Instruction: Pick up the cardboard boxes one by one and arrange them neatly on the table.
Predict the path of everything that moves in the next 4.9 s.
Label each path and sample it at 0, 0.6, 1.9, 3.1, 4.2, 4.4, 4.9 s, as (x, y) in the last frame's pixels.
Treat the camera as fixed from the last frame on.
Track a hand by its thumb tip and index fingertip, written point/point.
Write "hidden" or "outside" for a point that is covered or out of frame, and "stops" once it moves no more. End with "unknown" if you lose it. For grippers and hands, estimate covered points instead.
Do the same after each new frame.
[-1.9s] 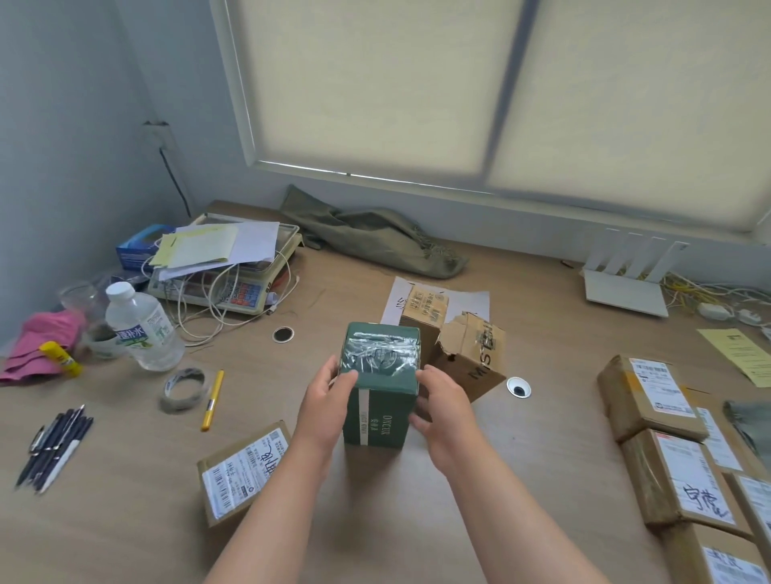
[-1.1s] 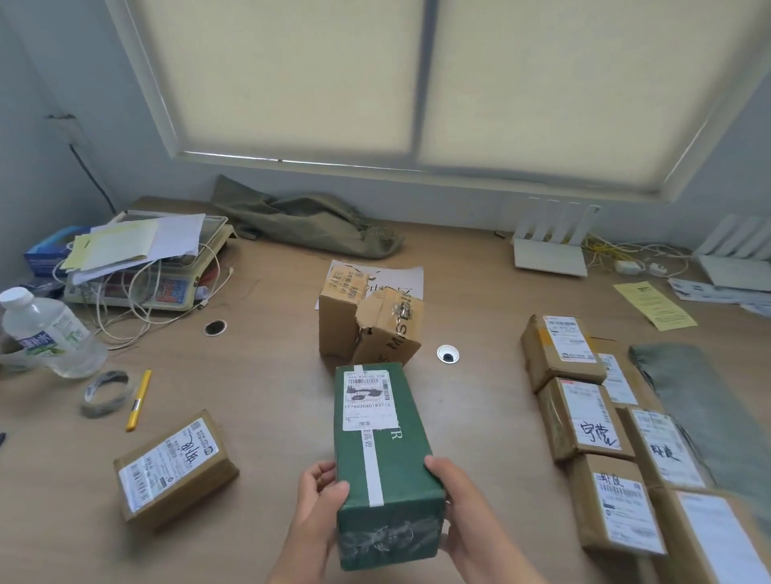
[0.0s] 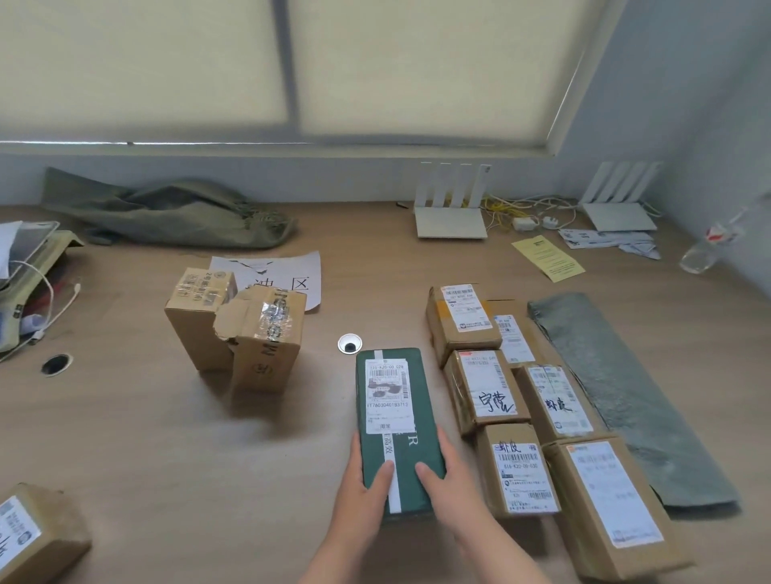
green box with white stripe: (398, 427) (409, 362) (414, 346) stops
wide cardboard box marked 040563: (263, 338) (263, 338) (269, 332) (339, 443) (373, 457) (386, 449) (414, 524)
left hand: (390, 463)/(375, 424) (405, 376)/(393, 352) (246, 345)/(220, 309) (254, 457)/(283, 429) (319, 498)/(320, 449) (327, 443)/(307, 437) (372, 477)/(390, 458)
right hand: (420, 469)/(425, 423) (430, 378)/(449, 349) (272, 343)/(273, 325) (357, 493)/(360, 454) (452, 451)/(443, 437) (447, 488)/(446, 462) (470, 551)/(468, 499)

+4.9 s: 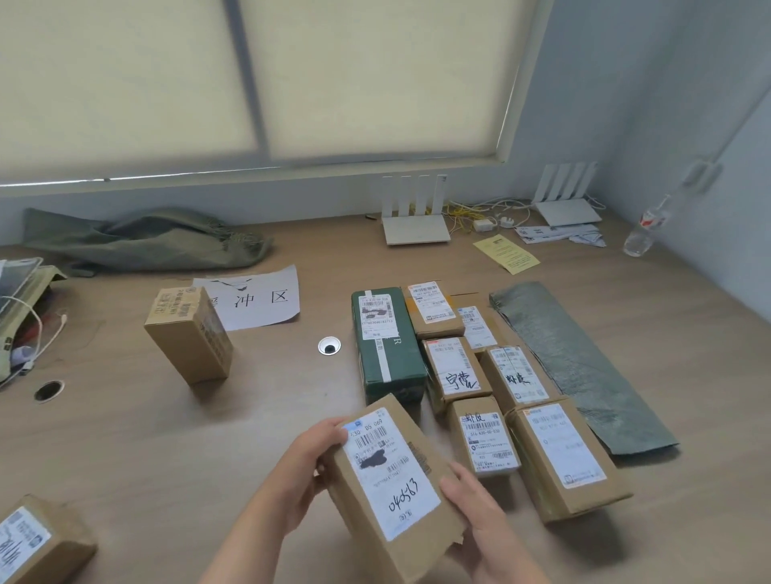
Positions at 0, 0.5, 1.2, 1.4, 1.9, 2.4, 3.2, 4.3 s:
wide cardboard box marked 040563: (392, 488) (411, 470) (414, 444) (417, 442) (422, 435) stops
small cardboard box with white label: (39, 544) (39, 544) (39, 544) (39, 544) (39, 544) (39, 544) (66, 561) (300, 441)
left hand: (345, 438)/(362, 426) (404, 481)/(394, 442) (412, 454)/(403, 421) (405, 453)/(369, 426) (180, 506)/(156, 471) outside outside (278, 466)/(257, 454)
right hand: (429, 488)/(432, 455) (442, 485)/(442, 458) (444, 471)/(456, 433) (438, 459)/(442, 421) (239, 493)/(224, 458) (27, 552)/(32, 512) (39, 541)/(66, 509) (301, 482)/(309, 437)

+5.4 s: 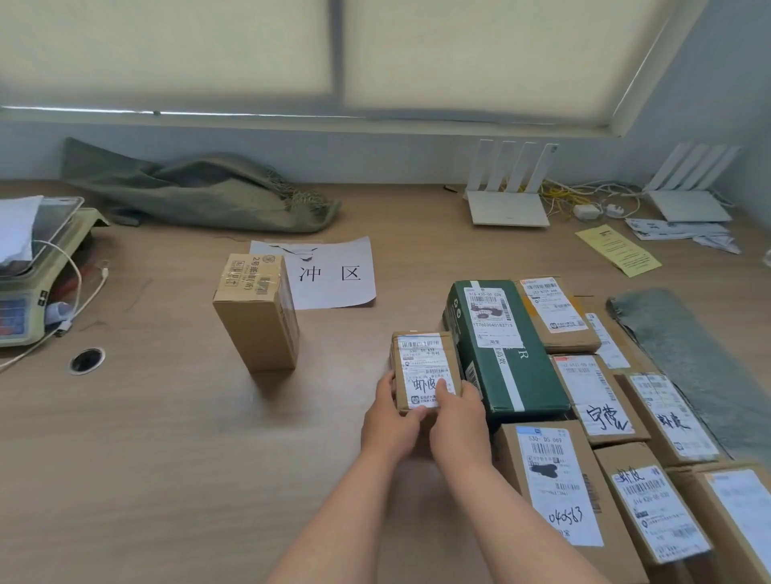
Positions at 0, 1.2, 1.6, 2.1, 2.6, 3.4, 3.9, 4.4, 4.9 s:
long narrow cardboard box: (257, 312) (252, 315) (284, 411) (359, 482) (443, 539) outside (475, 539) (474, 491) (497, 517)
left hand: (423, 411)/(399, 371) (224, 302)/(235, 290) (215, 406)/(247, 415) outside/(320, 483) outside/(312, 490) outside/(475, 558) (469, 545)/(452, 498) (478, 524)/(471, 468) (474, 535)/(430, 479)
right hand: (434, 392)/(438, 376) (256, 316)/(240, 293) (316, 385)/(289, 407) (384, 551)/(393, 494) (563, 571)/(552, 476) (496, 536)/(498, 503) (491, 544)/(487, 482) (500, 514)/(484, 464) (524, 549)/(513, 501)

